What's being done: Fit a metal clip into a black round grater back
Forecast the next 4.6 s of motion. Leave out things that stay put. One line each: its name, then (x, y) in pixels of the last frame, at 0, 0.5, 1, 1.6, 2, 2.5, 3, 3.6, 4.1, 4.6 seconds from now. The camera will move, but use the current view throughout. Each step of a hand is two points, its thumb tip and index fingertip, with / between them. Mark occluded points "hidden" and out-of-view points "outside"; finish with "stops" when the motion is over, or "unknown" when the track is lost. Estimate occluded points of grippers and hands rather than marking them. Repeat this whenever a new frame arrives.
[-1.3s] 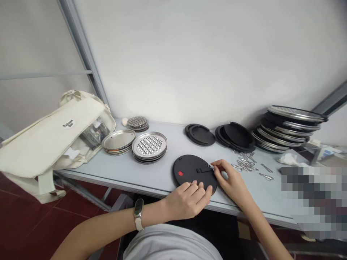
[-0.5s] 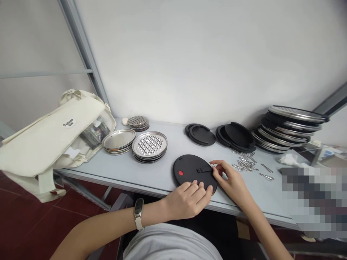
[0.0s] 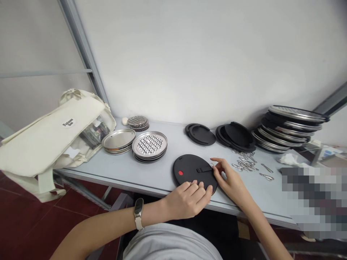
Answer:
right hand: (214, 168)/(211, 160) (214, 166)/(213, 168) (215, 165)/(215, 168) (214, 166)/(211, 168) (214, 166)/(210, 167) stops

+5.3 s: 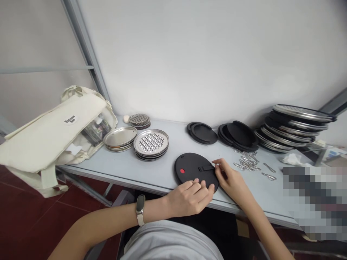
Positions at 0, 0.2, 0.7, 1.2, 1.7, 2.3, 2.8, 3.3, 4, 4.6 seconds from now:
left hand: (206, 194)/(213, 187) (205, 192)/(214, 187) (209, 194)/(212, 181) (209, 203)/(214, 192) stops
right hand: (215, 167)/(213, 166) (216, 167)/(214, 166) (216, 169)/(213, 168) (216, 165)/(217, 168) (215, 166)/(215, 170) (213, 166)/(214, 170) (214, 167)/(215, 172) (214, 166)/(217, 172) (214, 166)/(219, 173) (215, 166)/(220, 173)

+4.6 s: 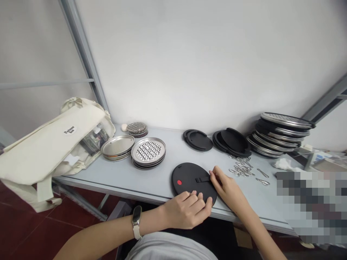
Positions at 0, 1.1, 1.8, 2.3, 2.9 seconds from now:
right hand: (210, 173)/(215, 180) (211, 172)/(209, 176) (210, 173)/(211, 177) (210, 173)/(212, 179) (209, 174)/(213, 179)

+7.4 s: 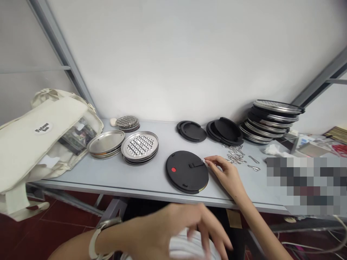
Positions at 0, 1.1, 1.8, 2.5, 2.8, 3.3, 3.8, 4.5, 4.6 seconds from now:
left hand: outside/(232, 257) (191, 196)/(194, 171) stops
right hand: (208, 161)/(205, 162) (205, 163)/(199, 159) stops

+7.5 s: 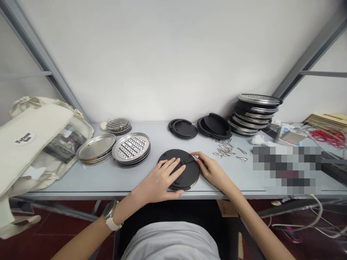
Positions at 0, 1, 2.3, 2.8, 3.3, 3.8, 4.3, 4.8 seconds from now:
right hand: (197, 159)/(189, 155) (196, 159)/(190, 156) (196, 160)/(191, 156) (196, 160)/(191, 157) (196, 160)/(192, 156) (196, 160)/(192, 156) (197, 160)/(193, 157) (196, 159)/(197, 163)

